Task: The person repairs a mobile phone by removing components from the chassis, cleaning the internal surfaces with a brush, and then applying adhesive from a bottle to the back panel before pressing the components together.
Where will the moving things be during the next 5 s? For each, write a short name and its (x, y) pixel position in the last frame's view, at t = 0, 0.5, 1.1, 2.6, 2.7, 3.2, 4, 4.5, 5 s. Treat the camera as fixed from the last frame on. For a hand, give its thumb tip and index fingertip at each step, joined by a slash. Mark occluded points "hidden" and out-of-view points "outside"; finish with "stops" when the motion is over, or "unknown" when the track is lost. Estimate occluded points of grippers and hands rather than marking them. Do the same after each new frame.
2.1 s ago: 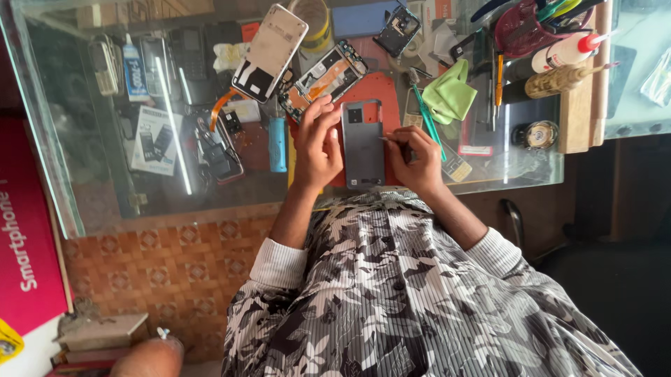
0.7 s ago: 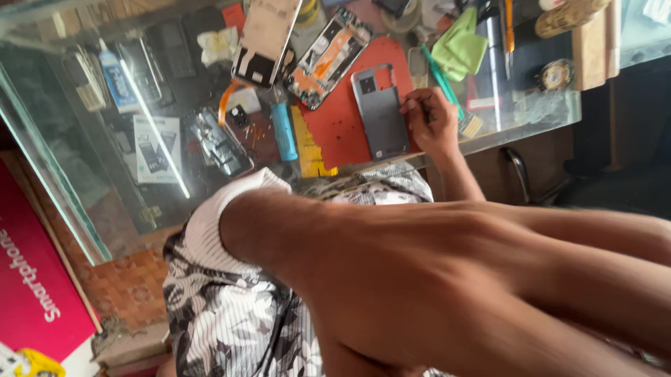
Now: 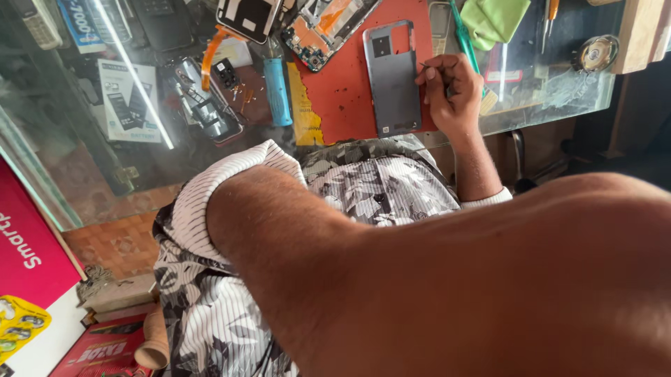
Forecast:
gray phone back panel: (393, 80) (393, 80) (393, 80) (396, 94) (396, 93) (396, 86) (396, 88) stops
left hand: outside outside (498, 266)/(534, 257) (394, 88)/(383, 72) (394, 88)/(383, 70) (395, 86)/(383, 75) (394, 88)/(380, 78) (391, 92)/(381, 70) (388, 92)/(380, 72)
right hand: (433, 69)/(431, 65) (434, 75)/(432, 70) (440, 63)/(438, 60) (417, 47)/(422, 54) (419, 47)/(423, 53) (413, 38)/(414, 34) (401, 43)/(406, 39) (390, 51)/(396, 49) (391, 49)/(398, 48)

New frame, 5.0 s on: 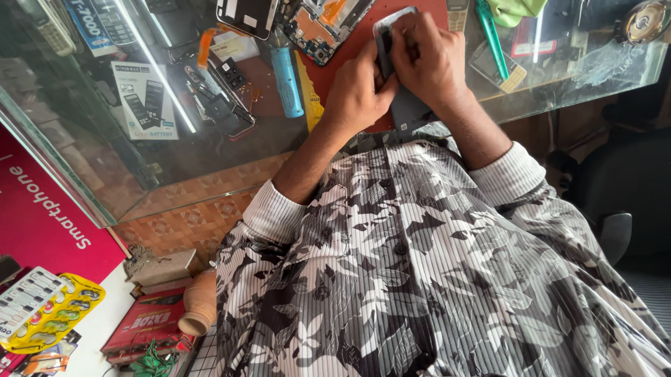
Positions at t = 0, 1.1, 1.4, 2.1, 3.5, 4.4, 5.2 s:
gray phone back panel: (404, 78) (403, 80) (403, 78) (403, 76) (389, 75) (392, 66) (388, 64)
stained squeeze bottle with nozzle: hidden outside outside outside outside hidden (432, 54)
left hand: (395, 78)/(385, 57) (394, 78)/(385, 54) (393, 78)/(383, 61) (393, 79)/(384, 59) (380, 56)/(366, 69) (371, 69)/(369, 45) (371, 65)/(370, 35)
right hand: (395, 30)/(403, 29) (390, 35)/(395, 25) (393, 27)/(399, 23) (388, 30)/(393, 22) outside outside (423, 68)/(441, 28)

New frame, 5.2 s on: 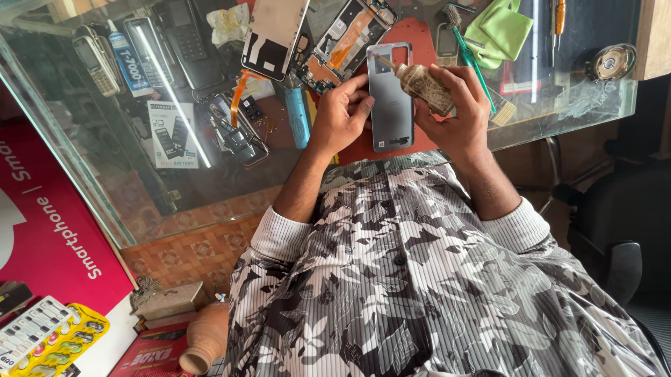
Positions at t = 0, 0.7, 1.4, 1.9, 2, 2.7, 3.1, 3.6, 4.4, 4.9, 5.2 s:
gray phone back panel: (390, 98) (391, 96) (392, 95) (393, 95) (392, 95) (386, 81) (388, 81) (392, 79) (393, 83) stops
stained squeeze bottle with nozzle: (427, 88) (433, 84) (462, 81) (468, 118) (468, 128) (464, 168) (436, 150) (421, 98) (435, 144) (448, 167) (477, 155)
right hand: (421, 101)/(434, 68) (424, 95)/(438, 63) (452, 94)/(470, 62) (458, 127)/(474, 97) (459, 139)/(473, 110) (455, 176)/(469, 150) (427, 163)/(441, 133) (412, 114)/(430, 79) (428, 157)/(438, 126) (441, 177)/(450, 149) (467, 166)/(481, 140)

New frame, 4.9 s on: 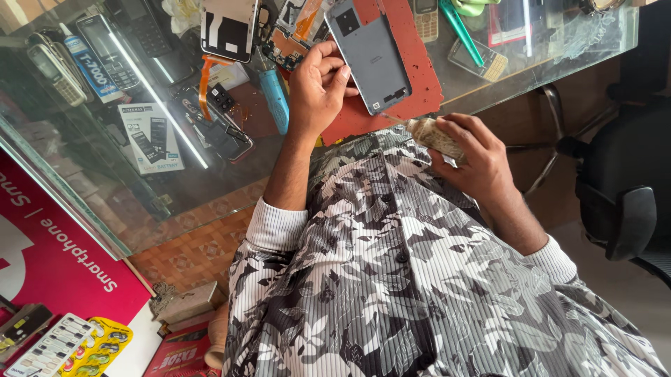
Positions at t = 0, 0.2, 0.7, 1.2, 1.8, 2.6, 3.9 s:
gray phone back panel: (368, 57) (367, 55) (366, 56) (369, 56) (374, 58) (366, 51) (349, 39)
stained squeeze bottle with nozzle: (438, 139) (468, 123) (550, 44) hidden hidden hidden hidden
green toothbrush: (460, 29) (460, 29) (460, 29) (460, 29) outside (431, 89) (371, 52)
left hand: (346, 66)/(343, 45) (344, 65)/(341, 44) (356, 69)/(341, 45) (362, 73)/(333, 37) (381, 97)/(369, 59) (384, 88)/(361, 63) (369, 69)/(350, 45)
right hand: (433, 150)/(439, 119) (459, 135)/(472, 104) (545, 58)/(585, 27) outside (461, 36)/(465, 21) (446, 142)/(433, 105) (419, 80)/(395, 45)

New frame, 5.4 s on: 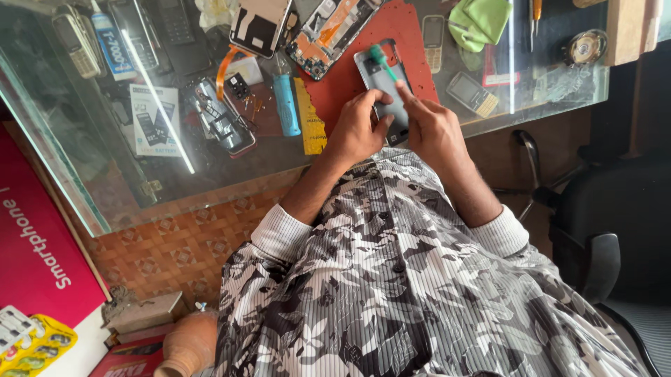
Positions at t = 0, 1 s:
green toothbrush: (393, 78) (405, 61)
right hand: (417, 113)/(400, 78) (425, 102)/(414, 65)

